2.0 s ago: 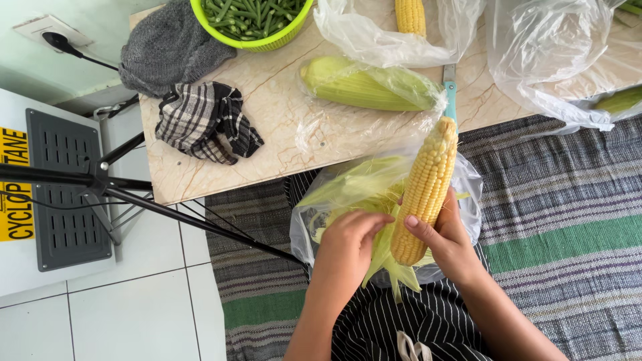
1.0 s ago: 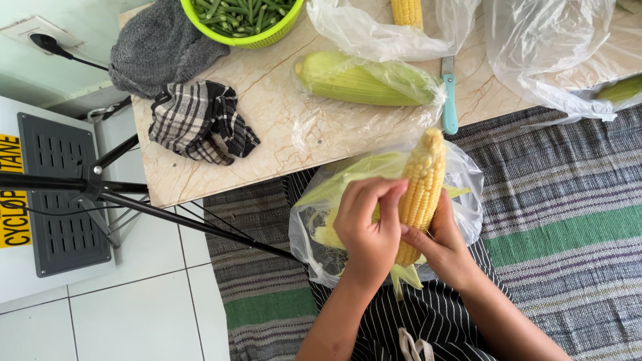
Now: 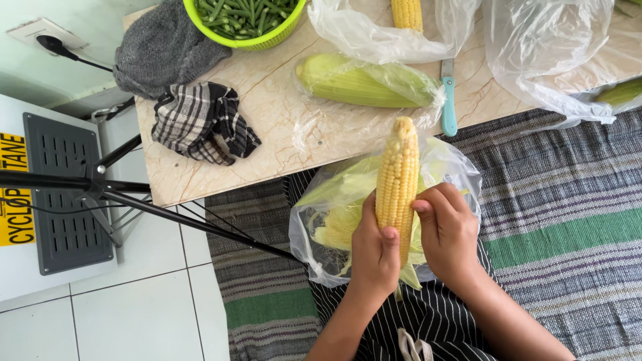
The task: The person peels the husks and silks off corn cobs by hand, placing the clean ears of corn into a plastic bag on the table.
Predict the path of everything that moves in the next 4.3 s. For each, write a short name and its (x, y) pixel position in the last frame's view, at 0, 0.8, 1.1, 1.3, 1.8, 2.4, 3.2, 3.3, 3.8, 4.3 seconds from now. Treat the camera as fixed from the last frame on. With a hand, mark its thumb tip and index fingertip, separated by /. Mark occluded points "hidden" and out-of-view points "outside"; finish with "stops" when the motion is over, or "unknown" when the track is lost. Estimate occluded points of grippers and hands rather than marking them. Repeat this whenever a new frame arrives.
peeled yellow corn cob: (397, 191) (390, 213) (391, 215) (380, 213) (370, 208) (384, 204) (376, 200) (378, 201) (365, 202) (364, 192)
left hand: (390, 230)/(387, 188) (377, 239)/(392, 211) (379, 238)/(396, 215) (364, 230)/(390, 213) (353, 221)/(380, 208) (367, 219)/(389, 200) (360, 214)/(382, 199) (359, 210)/(385, 199) (339, 204)/(382, 190) (338, 203)/(383, 196)
right hand: (417, 197)/(418, 200) (419, 166)/(410, 158) (421, 166)/(419, 172) (404, 201)/(405, 207) (416, 216)/(412, 197) (405, 206)/(408, 200) (400, 215)/(403, 213) (405, 215)/(407, 214) (417, 223)/(411, 209) (414, 241)/(415, 241)

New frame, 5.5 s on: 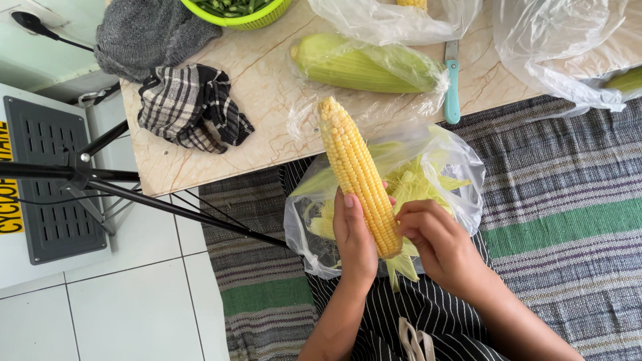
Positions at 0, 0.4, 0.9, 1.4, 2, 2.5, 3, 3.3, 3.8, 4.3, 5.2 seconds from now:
peeled yellow corn cob: (359, 178) (360, 177) (331, 171) (340, 172) (327, 174) (354, 171) (385, 182) (391, 185) (398, 187) (419, 174) (408, 194)
left hand: (346, 197)/(366, 177) (347, 195)/(366, 175) (318, 192)/(343, 172) (329, 193)/(349, 170) (313, 195)/(340, 171) (353, 198)/(350, 166) (375, 206)/(369, 179) (389, 195)/(354, 159) (347, 173)/(345, 166) (381, 221)/(397, 199) (340, 156)/(340, 156)
right hand: (405, 231)/(403, 224) (405, 233)/(402, 225) (425, 246)/(411, 240) (404, 235)/(405, 228) (413, 234)/(406, 226) (418, 228)/(419, 224) (400, 251)/(413, 191) (413, 242)/(419, 195) (421, 241)/(429, 195) (442, 229)/(445, 187) (428, 240)/(440, 196)

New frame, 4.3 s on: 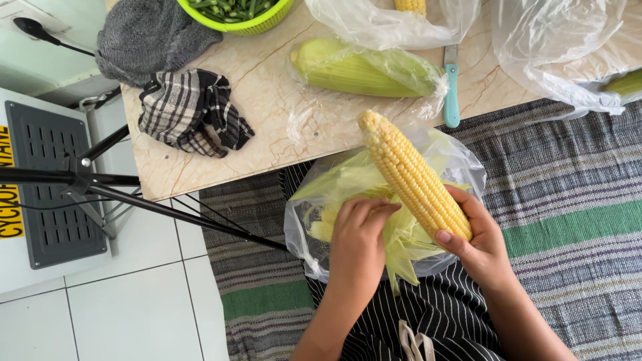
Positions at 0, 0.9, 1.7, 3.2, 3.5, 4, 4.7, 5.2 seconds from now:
peeled yellow corn cob: (415, 178) (405, 198) (433, 183) (406, 211) (420, 197) (433, 172) (416, 9) outside
left hand: (379, 226)/(394, 204) (337, 162)/(337, 162) (402, 220)/(394, 220) (360, 171)/(357, 159) (370, 181)/(378, 183) (406, 196)/(404, 189) (368, 52)/(382, 9) (372, 53)/(377, 38)
right hand: (439, 232)/(441, 191) (425, 244)/(437, 200) (478, 220)/(434, 198) (446, 249)/(418, 219) (461, 240)/(428, 213) (472, 213)/(440, 189) (449, 18)/(420, 40) outside

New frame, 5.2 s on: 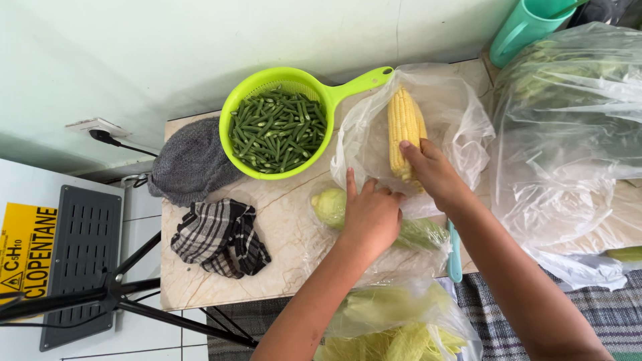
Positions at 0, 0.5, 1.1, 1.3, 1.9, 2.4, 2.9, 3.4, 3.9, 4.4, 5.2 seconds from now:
peeled yellow corn cob: (404, 133) (390, 128) (394, 143) stops
corn cob in green husk: (379, 219) (379, 219) (379, 219) (386, 220) (382, 219) (390, 225) (376, 261) (361, 301) (358, 338) (367, 351) outside
clear plastic cling wrap: (393, 246) (393, 246) (393, 246) (399, 240) (413, 246) (411, 257) (409, 308) outside (471, 357) (427, 335) outside
left hand: (397, 212)/(401, 197) (393, 204)/(393, 194) (375, 228)/(377, 219) (384, 246)/(391, 226) (394, 241)/(409, 218) (404, 254)/(391, 209) (377, 295)/(359, 237) (314, 315)/(335, 278) (305, 328)/(332, 307) (322, 332)/(345, 314) outside/(355, 319)
right hand: (406, 144)/(400, 151) (380, 155)/(409, 132) (411, 233)/(410, 217) (420, 251)/(432, 214) (443, 236)/(437, 220) (435, 239)/(431, 217) (431, 285)/(425, 237) (468, 340)/(454, 306) (486, 355)/(461, 333) (407, 342)/(392, 322) outside/(415, 358)

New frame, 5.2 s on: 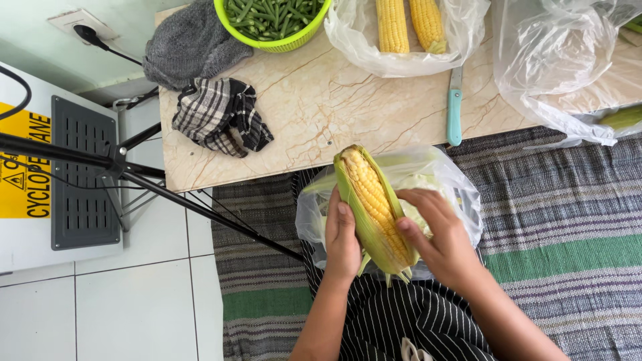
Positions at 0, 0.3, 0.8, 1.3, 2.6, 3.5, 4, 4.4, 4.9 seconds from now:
corn cob in green husk: (374, 211) (375, 213) (379, 220) (368, 207) (326, 208) (291, 208) (362, 223) (385, 224) (386, 228)
green corn husk leaf: hidden hidden (402, 209) (390, 197) (395, 222) (393, 221) (413, 207) (434, 202) (434, 202)
left hand: (340, 205)/(348, 176) (384, 225)/(359, 175) (388, 227)/(354, 180) (404, 211)/(351, 176) (317, 201)/(287, 175) (261, 199)/(252, 169) (341, 198)/(354, 183) (372, 206)/(375, 187) (387, 206)/(378, 188)
right hand: (403, 217)/(402, 190) (407, 216)/(401, 199) (419, 207)/(416, 206) (423, 209)/(420, 208) (415, 239)/(404, 223) (409, 236)/(411, 212) (385, 222)/(379, 196) (401, 218)/(401, 184) (408, 204)/(404, 202)

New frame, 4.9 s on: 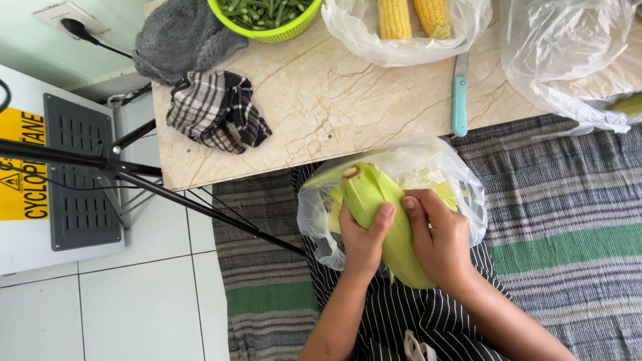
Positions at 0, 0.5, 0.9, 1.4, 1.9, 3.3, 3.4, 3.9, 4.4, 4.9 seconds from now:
corn cob in green husk: (388, 225) (376, 228) (334, 220) (315, 207) (318, 210) (286, 227) (297, 224) (336, 223) (349, 215) (379, 213)
green corn husk leaf: (397, 209) (414, 201) (425, 220) (404, 233) (433, 226) (383, 204) (377, 201) (415, 194) stops
left hand: (389, 203)/(379, 184) (369, 213)/(349, 176) (309, 200)/(294, 171) (279, 189)/(262, 165) (261, 186)/(266, 159) (242, 203)/(237, 174) (257, 198)/(251, 171) (311, 189)/(302, 165) (334, 188)/(313, 171) (351, 211)/(358, 177)
right hand: (410, 200)/(406, 198) (435, 178)/(430, 182) (412, 251)/(413, 195) (410, 231)/(399, 210) (414, 235)/(406, 234) (371, 211)/(361, 197) (378, 209)/(370, 190) (370, 161)/(367, 151) (367, 265)/(375, 192) (396, 257)/(388, 191)

